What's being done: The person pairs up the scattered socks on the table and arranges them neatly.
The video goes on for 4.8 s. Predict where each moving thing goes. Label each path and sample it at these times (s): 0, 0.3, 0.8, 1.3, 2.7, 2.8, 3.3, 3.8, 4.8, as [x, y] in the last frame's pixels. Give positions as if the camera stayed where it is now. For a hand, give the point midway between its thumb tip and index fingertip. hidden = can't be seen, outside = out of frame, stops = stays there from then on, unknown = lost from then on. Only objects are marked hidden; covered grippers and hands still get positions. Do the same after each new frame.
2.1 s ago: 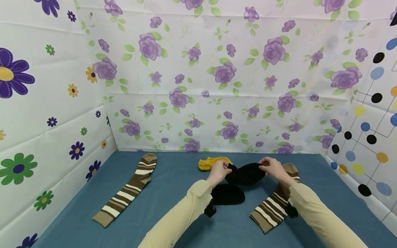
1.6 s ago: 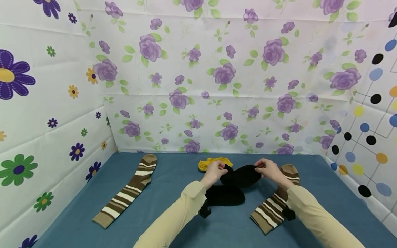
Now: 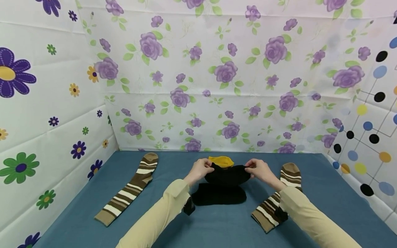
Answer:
black ankle sock: [228, 175] [226, 176] [223, 178] [219, 182] [218, 192] stops
left hand: [210, 167] [209, 167] [205, 170] [201, 174] [199, 185] [199, 185] [200, 185] [197, 181] [208, 193]
right hand: [242, 167] [241, 167] [238, 169] [236, 172] [234, 185] [235, 185] [236, 184] [235, 181] [227, 191]

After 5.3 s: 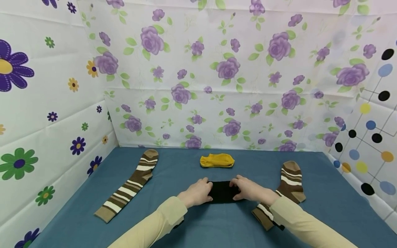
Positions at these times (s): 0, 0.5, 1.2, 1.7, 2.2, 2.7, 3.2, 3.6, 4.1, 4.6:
black ankle sock: [221, 192] [221, 191] [220, 182] [219, 177] stops
left hand: [209, 194] [209, 193] [208, 185] [208, 180] [208, 179] [209, 178] [219, 179] [229, 183] [239, 191] [250, 197]
right hand: [228, 191] [228, 190] [226, 182] [225, 177] [225, 176] [227, 173] [238, 168] [247, 167] [255, 165] [263, 165]

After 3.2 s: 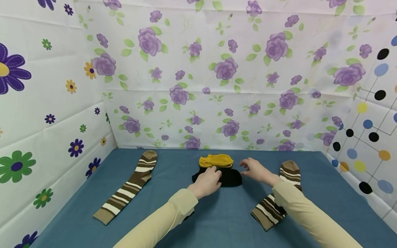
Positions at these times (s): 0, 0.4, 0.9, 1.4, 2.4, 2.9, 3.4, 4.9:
brown striped sock: [274, 203] [274, 203] [274, 203] [274, 203] [274, 203] [283, 192] [283, 192] [281, 195]
left hand: [218, 179] [228, 183] [238, 191] [249, 197] [253, 207] [254, 209] [254, 210] [246, 196]
right hand: [237, 168] [246, 167] [253, 165] [261, 164] [277, 163] [281, 163] [282, 164] [290, 168]

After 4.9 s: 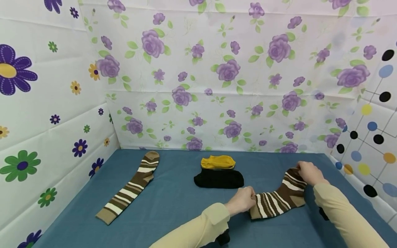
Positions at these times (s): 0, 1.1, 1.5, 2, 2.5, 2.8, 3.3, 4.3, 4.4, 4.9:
brown striped sock: [282, 196] [266, 191] [258, 188] [251, 187] [245, 187] [240, 189] [233, 192] [223, 197] [223, 198] [222, 202]
left hand: [248, 198] [234, 184] [225, 179] [215, 176] [206, 174] [201, 174] [193, 174] [184, 178] [184, 179] [183, 183]
right hand: [293, 170] [285, 164] [281, 164] [277, 165] [273, 165] [270, 168] [264, 171] [254, 178] [254, 180] [254, 185]

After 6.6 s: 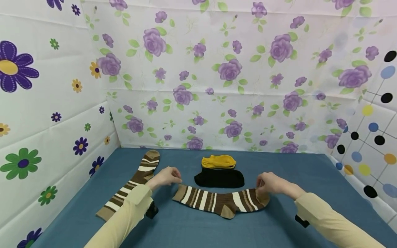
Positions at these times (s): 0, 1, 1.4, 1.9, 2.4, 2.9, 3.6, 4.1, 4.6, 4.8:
brown striped sock: [136, 181] [136, 181] [136, 181] [136, 181] [136, 181] [136, 187] [145, 172] [148, 173] [153, 175] [155, 176]
left hand: [179, 178] [168, 175] [160, 176] [149, 179] [140, 181] [143, 180] [147, 179] [149, 179] [153, 182] [154, 183]
right hand: [252, 188] [243, 182] [234, 180] [222, 178] [215, 178] [214, 179] [201, 178] [194, 178] [187, 179] [185, 179]

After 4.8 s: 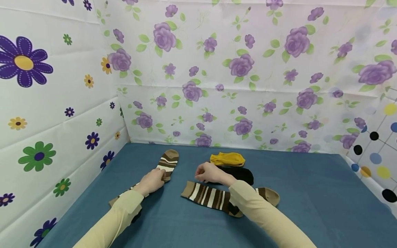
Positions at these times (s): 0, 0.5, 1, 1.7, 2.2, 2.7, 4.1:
brown striped sock: [164, 173] [154, 181] [154, 181] [153, 181] [156, 183] stops
left hand: [162, 179] [154, 179] [141, 182] [141, 182] [144, 180] [136, 179] [121, 188]
right hand: [193, 176] [180, 179] [168, 181] [165, 185] [165, 193] [179, 172] [185, 162]

